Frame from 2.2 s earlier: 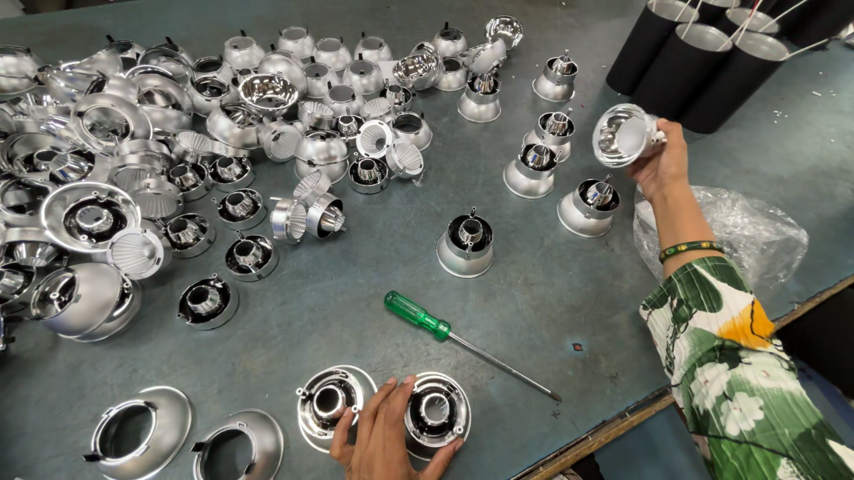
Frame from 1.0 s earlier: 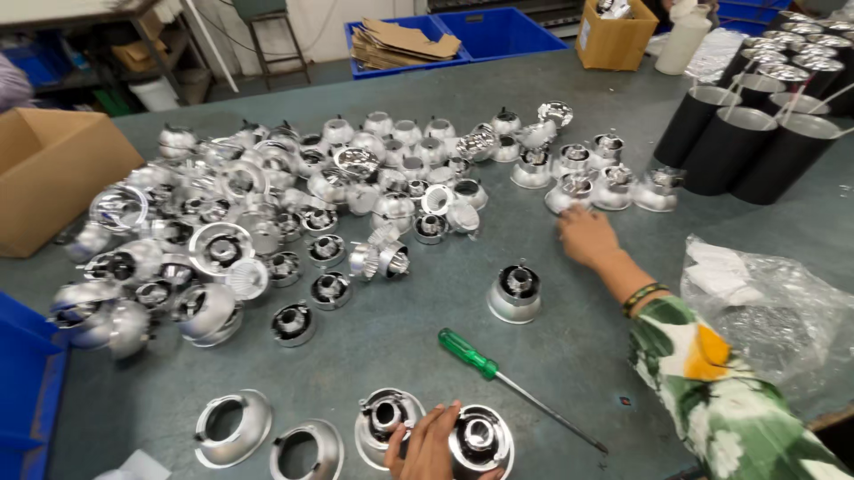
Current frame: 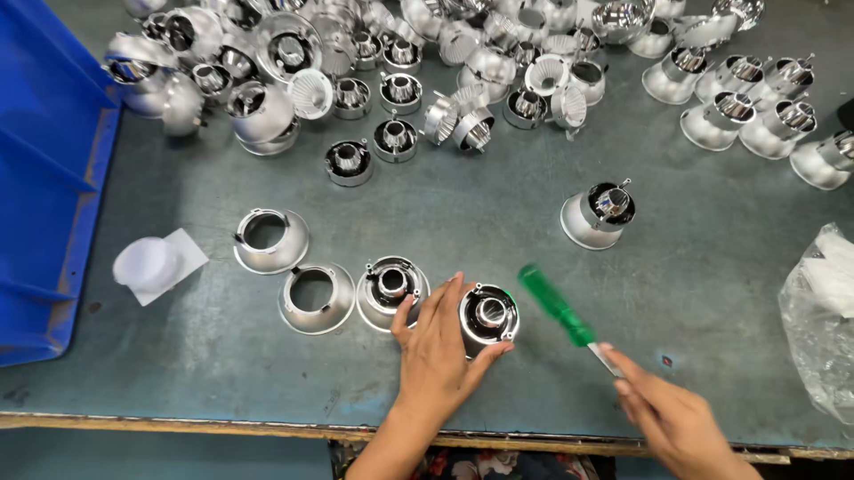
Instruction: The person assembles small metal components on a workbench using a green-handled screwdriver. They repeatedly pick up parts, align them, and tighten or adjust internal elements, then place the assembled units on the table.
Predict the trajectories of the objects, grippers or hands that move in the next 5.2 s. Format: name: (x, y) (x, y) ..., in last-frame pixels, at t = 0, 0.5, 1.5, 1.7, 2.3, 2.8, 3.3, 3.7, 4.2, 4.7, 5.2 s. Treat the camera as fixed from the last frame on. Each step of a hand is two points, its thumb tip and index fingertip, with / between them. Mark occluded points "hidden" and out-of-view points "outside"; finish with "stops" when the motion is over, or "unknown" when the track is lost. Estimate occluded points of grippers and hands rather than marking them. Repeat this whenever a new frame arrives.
green-handled screwdriver: (588, 343) (605, 353) (597, 341) (594, 325) (535, 338) (522, 328) (522, 328) (522, 328) (522, 328) (522, 328) (539, 329)
silver reflector assembly: (487, 317) (488, 319) (491, 340) (490, 344) (398, 387) (538, 389) (676, 235) (715, 181) stops
silver reflector cone: (392, 293) (392, 293) (392, 293) (392, 293) (392, 293) (392, 293) (392, 293) (392, 293) (422, 275) (475, 359) (449, 346)
chrome inner reflector insert: (392, 283) (392, 283) (392, 283) (392, 283) (392, 283) (392, 283) (392, 283) (392, 283) (420, 266) (443, 336) (449, 338)
left hand: (512, 348)/(454, 279) (511, 350)/(460, 284) (501, 379)/(479, 283) (499, 388)/(482, 301) (379, 367)/(346, 315) (535, 426)/(487, 330) (461, 378)/(435, 343) (442, 357)/(411, 321) (452, 292)/(394, 227) (447, 352)/(439, 303) (476, 369)/(421, 300)
right hand: (624, 388)/(617, 349) (615, 397)/(609, 361) (627, 382)/(611, 353) (615, 372)/(611, 331) (561, 374)/(556, 337) (534, 438)/(542, 337) (674, 242)/(731, 199) (569, 304)/(579, 266) (514, 362)/(510, 321) (474, 450)/(509, 314) (582, 355)/(584, 338)

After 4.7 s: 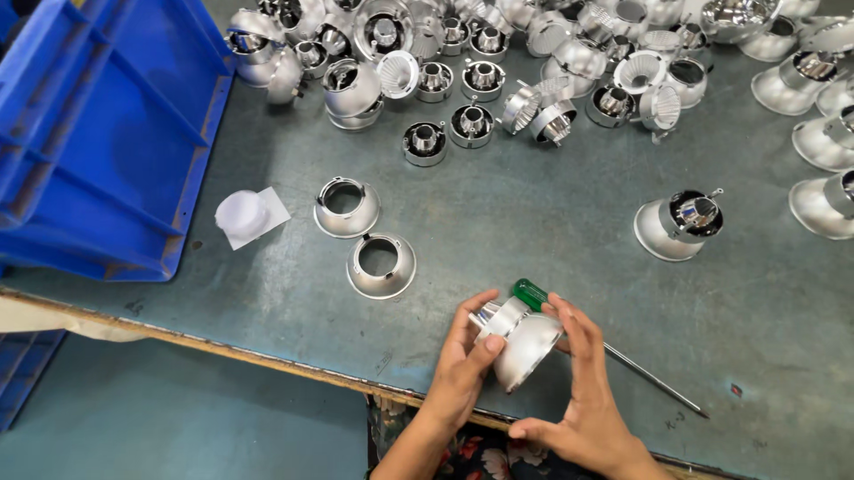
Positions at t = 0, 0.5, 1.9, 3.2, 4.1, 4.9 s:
green-handled screwdriver: (554, 312) (592, 336) (580, 363) (577, 350) (582, 297) (579, 301)
silver reflector cone: (526, 349) (501, 334) (499, 339) (500, 339) (513, 358) (550, 372)
chrome inner reflector insert: (498, 320) (504, 325) (503, 331) (493, 334) (487, 336) (530, 335)
left hand: (498, 338)/(493, 291) (522, 361)/(477, 285) (522, 369)/(475, 295) (521, 373)/(481, 300) (516, 387)/(474, 297) (509, 371)/(500, 332)
right hand: (512, 438)/(567, 311) (636, 370)/(642, 353) (627, 427)/(614, 389) (612, 406)/(604, 364) (593, 353)/(604, 303) (589, 374)/(541, 333)

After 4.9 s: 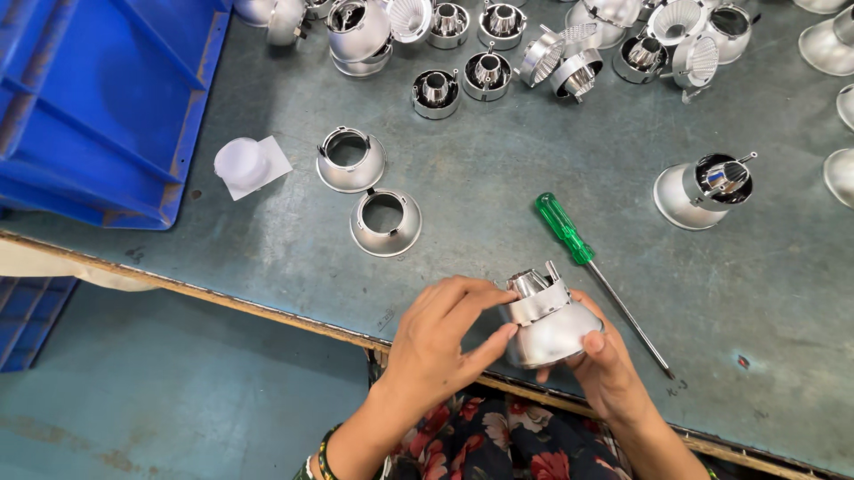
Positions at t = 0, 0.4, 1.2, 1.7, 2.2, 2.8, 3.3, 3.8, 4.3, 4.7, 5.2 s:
green-handled screwdriver: (588, 263) (588, 263) (588, 263) (588, 263) (588, 263) (588, 263) (586, 265) (599, 285) (595, 270) (576, 368) (648, 406)
silver reflector cone: (554, 335) (555, 352) outside outside outside (562, 391) (493, 311) (459, 328) (455, 322) (468, 308) (473, 314)
chrome inner reflector insert: (535, 296) (536, 311) outside outside outside (543, 393) (495, 306) (489, 309) (480, 301) (487, 287) (490, 292)
left hand: (512, 331)/(505, 291) (512, 342)/(503, 312) outside outside outside (543, 466)/(549, 318) (501, 366)/(457, 252) (489, 361)/(476, 275) (491, 347)/(430, 263) (509, 342)/(448, 246) (498, 349)/(458, 256)
right hand: (593, 338)/(546, 297) (583, 357)/(545, 306) outside outside outside (556, 463)/(565, 329) (600, 302)/(620, 262) (615, 318)/(600, 286) (631, 269)/(603, 249) (620, 397)/(616, 347) (615, 420)/(626, 366)

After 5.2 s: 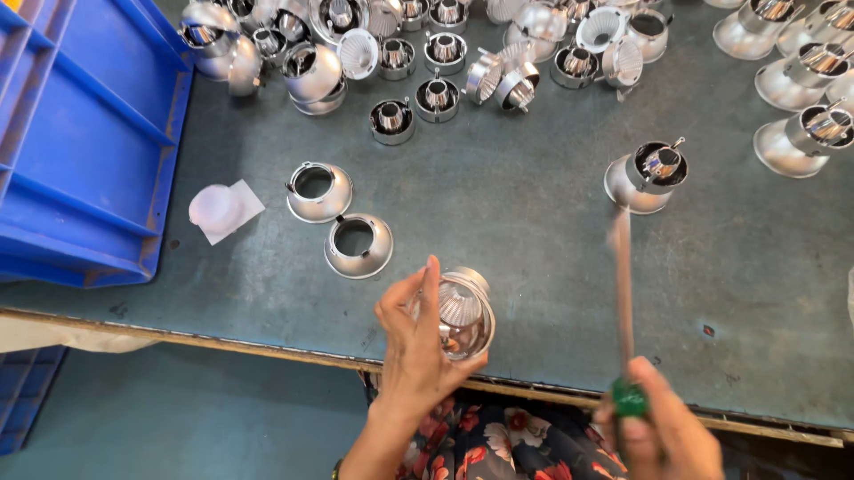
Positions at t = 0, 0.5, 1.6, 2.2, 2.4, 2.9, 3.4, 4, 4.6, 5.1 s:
green-handled screwdriver: (627, 380) (570, 370) (561, 318) (571, 242) stops
silver reflector cone: (454, 317) (453, 325) (438, 319) (495, 349) (509, 389) (468, 382) (464, 352) (514, 295) (512, 297) (505, 299)
chrome inner reflector insert: (464, 293) (465, 297) (471, 299) (535, 359) (554, 400) (592, 359) (598, 288) stops
translucent diffuser disc: hidden hidden hidden hidden hidden hidden hidden hidden (221, 199) (213, 166)
left hand: (483, 348)/(430, 263) (477, 356)/(439, 278) (477, 349)/(411, 271) (514, 382)/(483, 302) (525, 432)/(503, 340) (480, 416)/(471, 339) (428, 336)/(471, 293) (407, 304)/(375, 254) (243, 207)/(219, 174) (258, 183)/(228, 145)
right hand: (601, 399)/(603, 346) (583, 409)/(572, 364) (577, 358)/(568, 316) (518, 395)/(515, 316) (542, 434)/(529, 361) (562, 406)/(576, 323) (567, 344)/(575, 264) (507, 343)/(523, 244) (518, 349)/(543, 262) (508, 342)/(532, 266)

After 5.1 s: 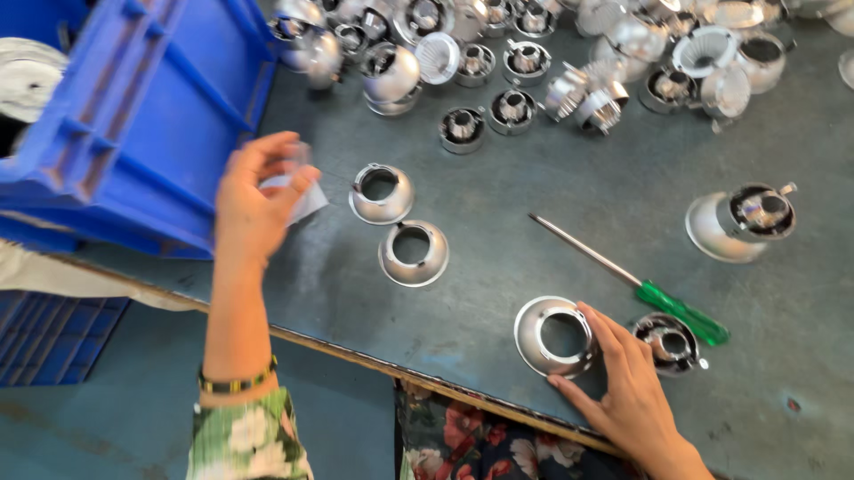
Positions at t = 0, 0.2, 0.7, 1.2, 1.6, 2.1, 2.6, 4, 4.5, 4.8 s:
silver reflector cone: (556, 336) (556, 341) (562, 349) (562, 350) (558, 350) (558, 347) (559, 346) (558, 353) stops
chrome inner reflector insert: (666, 345) (666, 345) (666, 345) (666, 345) (666, 345) (666, 345) (666, 345) (670, 353) (638, 360) (635, 352)
translucent diffuser disc: (286, 164) (520, 317) (567, 349) (573, 354) (571, 344) (565, 347) (565, 346) (566, 353) (556, 350) (556, 350)
left hand: (325, 185)/(302, 145) (508, 337)/(515, 277) (576, 379)/(572, 320) (588, 392)/(586, 320) (576, 408)/(530, 310) (575, 394)/(530, 310) (574, 393)/(531, 311) (547, 403)/(553, 345) (558, 398)/(541, 313) (566, 402)/(546, 314)
right hand: (553, 381)/(592, 307) (551, 386)/(601, 314) (555, 392)/(601, 320) (603, 371)/(598, 349) (605, 340)/(598, 327) (597, 344)/(588, 325) (621, 359)/(594, 334) (655, 383)/(685, 335) (653, 405)/(659, 322) (641, 396)/(653, 312)

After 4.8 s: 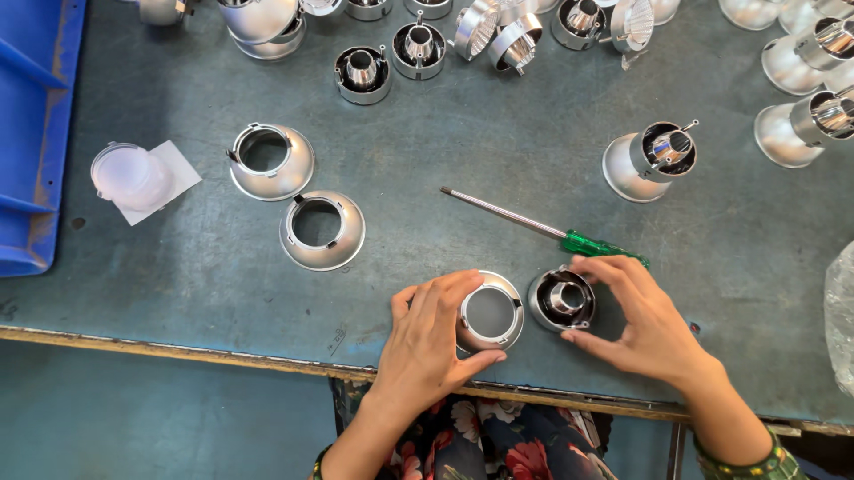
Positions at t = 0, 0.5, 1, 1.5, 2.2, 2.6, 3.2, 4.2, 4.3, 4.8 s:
green-handled screwdriver: (564, 237) (564, 237) (564, 237) (564, 237) (564, 237) (564, 237) (564, 237) (564, 237) (564, 237) (693, 256)
chrome inner reflector insert: (563, 299) (570, 299) (511, 314) (499, 316) (500, 314) (504, 322) (508, 328) (498, 313) stops
left hand: (503, 359)/(476, 276) (502, 360)/(477, 280) (502, 359)/(464, 268) (503, 359)/(462, 265) (530, 379)/(483, 263) (533, 337)/(502, 274) (536, 332)/(504, 277) (532, 341)/(496, 272) stops
right hand: (570, 339)/(577, 257) (566, 332)/(575, 258) (517, 360)/(518, 270) (512, 357)/(483, 284) (518, 359)/(539, 257) (525, 349)/(537, 273) (523, 345)/(521, 298) (569, 321)/(572, 259) (592, 291)/(607, 234) (779, 283)/(783, 249)

